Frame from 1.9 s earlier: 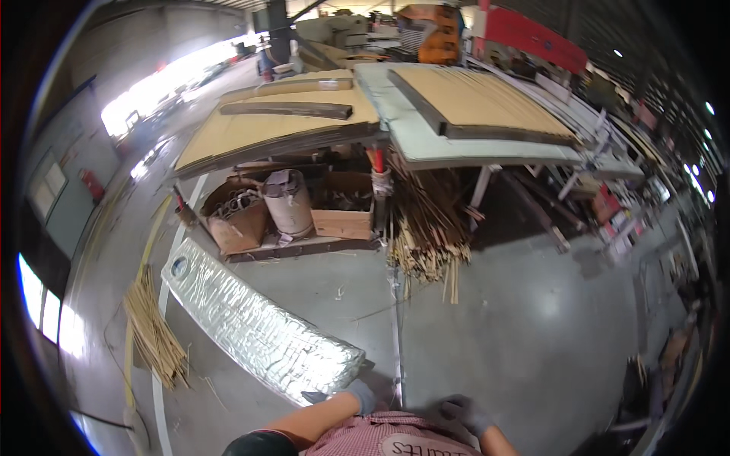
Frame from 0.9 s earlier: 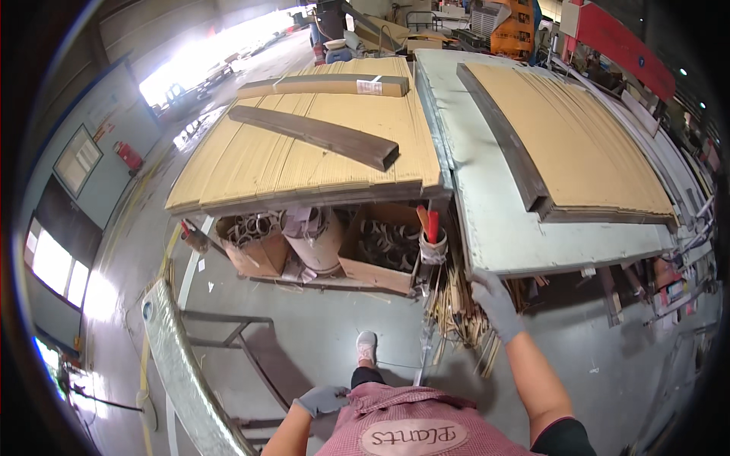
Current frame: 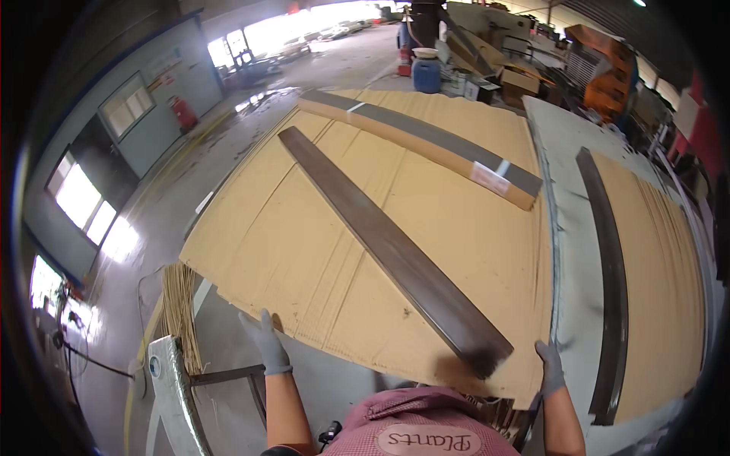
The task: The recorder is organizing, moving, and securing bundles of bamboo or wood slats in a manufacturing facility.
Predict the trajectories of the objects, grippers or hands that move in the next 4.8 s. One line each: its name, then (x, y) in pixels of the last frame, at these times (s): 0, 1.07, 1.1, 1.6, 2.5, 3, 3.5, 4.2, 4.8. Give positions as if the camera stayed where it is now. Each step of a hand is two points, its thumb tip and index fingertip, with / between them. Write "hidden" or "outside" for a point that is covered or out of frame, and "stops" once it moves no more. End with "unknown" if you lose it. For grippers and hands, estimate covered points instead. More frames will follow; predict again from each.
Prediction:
strapped slat bundle with paper label: (424, 139) (424, 137) (424, 137) (455, 228) (593, 324) (594, 332) stops
left hand: (271, 315)/(254, 304) (268, 346)/(240, 327) (277, 351)/(248, 329) (396, 227)/(447, 223) (515, 324)/(525, 307) (518, 302)/(527, 270) (524, 232)/(523, 209) (532, 333)/(553, 317) (467, 356)/(494, 342)
right hand: (538, 345)/(534, 327) (509, 199)/(525, 164) (508, 200)/(523, 166) (562, 381)/(596, 303) (568, 423)/(600, 403) (512, 391)/(520, 374) (503, 394)/(511, 379) (506, 383)/(520, 362) (501, 384)/(511, 364)

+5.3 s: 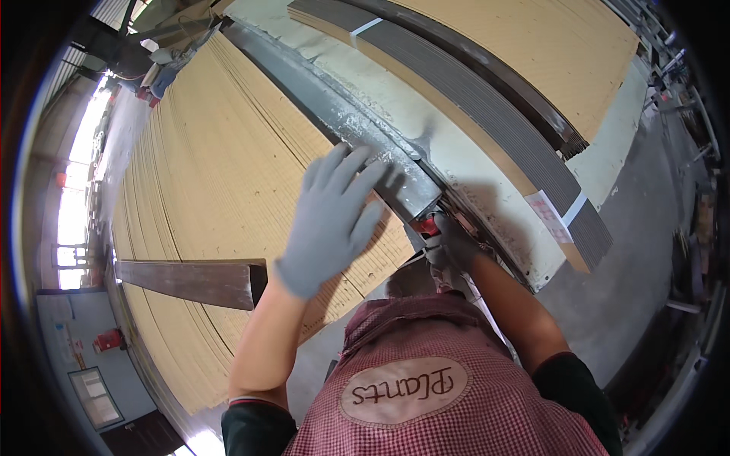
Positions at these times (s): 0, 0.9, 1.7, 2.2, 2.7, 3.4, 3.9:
red-handled knife: (425, 226) (425, 237) (438, 277) (455, 276) (460, 262) (483, 340) (420, 238)
left hand: (371, 206)/(373, 168) (393, 189)/(378, 182) (392, 181)/(384, 147) (394, 179)/(379, 150) (403, 185)/(380, 154) (398, 187)/(373, 158) (371, 227)/(350, 187)
right hand: (435, 219)/(428, 223) (421, 283)/(422, 267) (452, 321)/(458, 286) (463, 332)/(464, 297) (450, 303)/(454, 283) (475, 342)/(482, 330) (440, 246)/(435, 229)

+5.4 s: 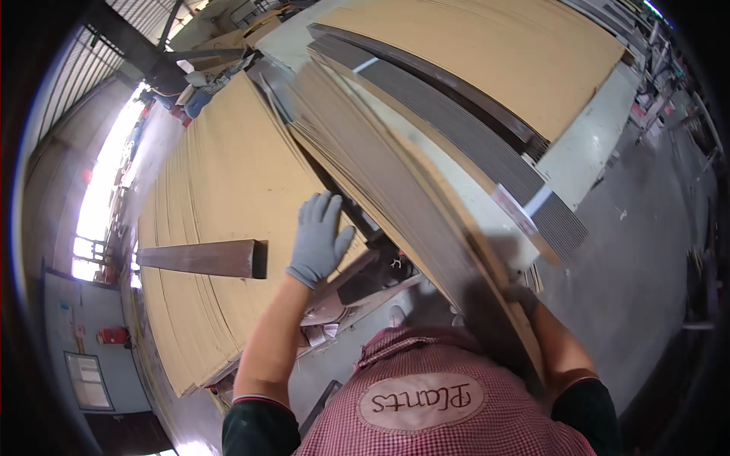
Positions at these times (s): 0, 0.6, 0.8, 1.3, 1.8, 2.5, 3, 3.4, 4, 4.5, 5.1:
bunch of loose offcut slats: (411, 211) (630, 330) (620, 349) (579, 356) (541, 303) hidden hidden hidden hidden hidden hidden
left hand: (348, 230)/(335, 199) (330, 224)/(328, 198) (327, 224)/(325, 197) (330, 224)/(328, 197) (348, 228)/(342, 199) (352, 225)/(344, 210) (366, 214)/(360, 218) (377, 218)/(359, 220) (395, 236)/(393, 230) (374, 215)/(380, 202) (352, 197)/(337, 177)
right hand: (501, 282)/(468, 290) (585, 401)/(560, 399) (575, 420)/(550, 418) (569, 415)/(543, 416) (572, 251)/(567, 248) (317, 176)/(322, 165) (286, 142)/(290, 131) (277, 128)/(280, 117) (258, 105)/(261, 94) (259, 101)/(262, 95) (313, 148)/(313, 129)

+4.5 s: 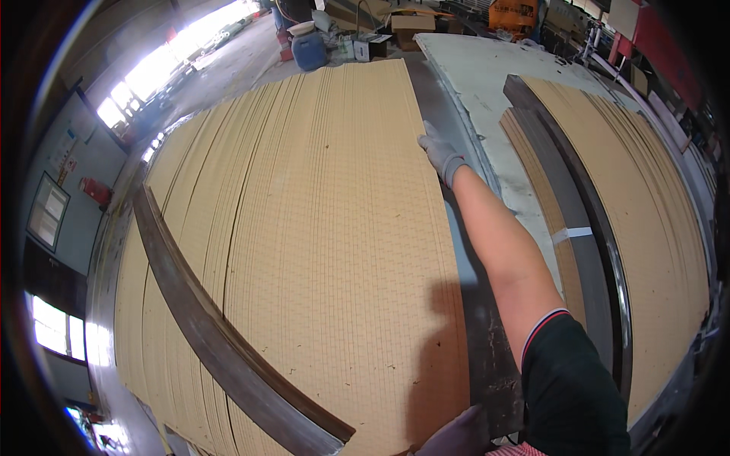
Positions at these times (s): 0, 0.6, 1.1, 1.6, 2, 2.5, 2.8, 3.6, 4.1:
strapped slat bundle with paper label: (579, 274) (579, 274) (577, 298) (498, 254) (464, 232) (466, 235) (456, 238) (484, 270) (484, 270)
dark rectangular steel tube: (214, 348) (214, 348) (214, 348) (214, 348) (214, 348) (214, 348) (214, 348) (214, 348) (222, 362)
left hand: (487, 447)/(497, 427) (481, 418)/(482, 385) (481, 405)/(486, 381) (480, 402)/(484, 369) (472, 400)/(474, 369) (471, 401)/(473, 369) (482, 410)/(475, 374) outside (214, 387)/(227, 361)
right hand: (419, 133)/(422, 123) (477, 315)/(484, 271) (569, 403)/(609, 357) (520, 337)/(510, 300) (480, 280)/(472, 253) (485, 283)/(475, 255) (456, 285)/(478, 246) (486, 394)/(492, 356) outside

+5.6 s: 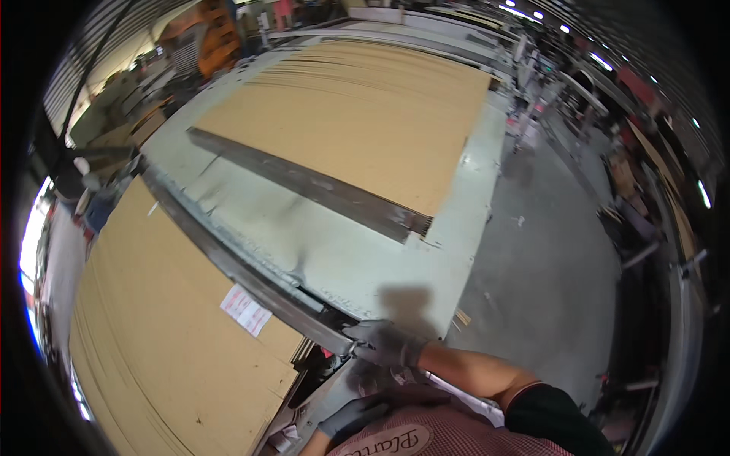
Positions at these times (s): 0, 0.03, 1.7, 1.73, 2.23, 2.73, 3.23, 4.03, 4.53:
black device with strap: hidden hidden (521, 361) (521, 361) (521, 361) (517, 397) (541, 352) (551, 341) (554, 341)
left hand: (386, 408)/(391, 397) (382, 408)/(388, 399) (343, 345)/(336, 350) (343, 342)/(336, 348) (340, 338)/(342, 337) (409, 361)/(401, 366) (560, 330)/(556, 324) (556, 357)/(559, 345) (557, 352)/(559, 346)
right hand: (359, 347)/(351, 340) (362, 352)/(354, 343) (476, 327)/(474, 328) (475, 323)/(474, 324) (471, 290)/(468, 292) (538, 367)/(520, 361) (563, 341)/(561, 322) (565, 335)/(551, 334) (571, 319)/(562, 306)

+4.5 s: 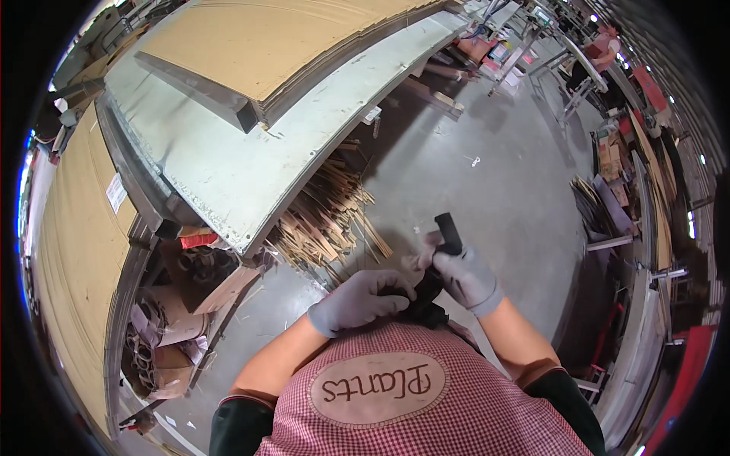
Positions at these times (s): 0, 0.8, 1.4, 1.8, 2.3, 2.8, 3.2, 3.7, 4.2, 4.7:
black device with strap: (428, 291) (426, 296) (417, 281) (425, 272) (441, 290) (436, 298) (436, 306) (419, 317) stops
left hand: (404, 305)/(413, 296) (405, 306)/(419, 291) (397, 287)/(406, 275) (394, 286)/(407, 281) (416, 287)/(430, 269) (418, 305)/(437, 259) (417, 309)/(437, 273) (404, 311)/(413, 312) (404, 317)/(409, 312) (416, 314)/(427, 300)
right hand: (438, 262)/(428, 239) (457, 287)/(436, 249) (442, 243)/(436, 232) (451, 204)/(440, 206) (454, 248)/(445, 244) (443, 298)/(445, 281) (447, 310)/(448, 294) (438, 322)/(437, 310) (432, 324)/(432, 309) (433, 314)/(438, 304)

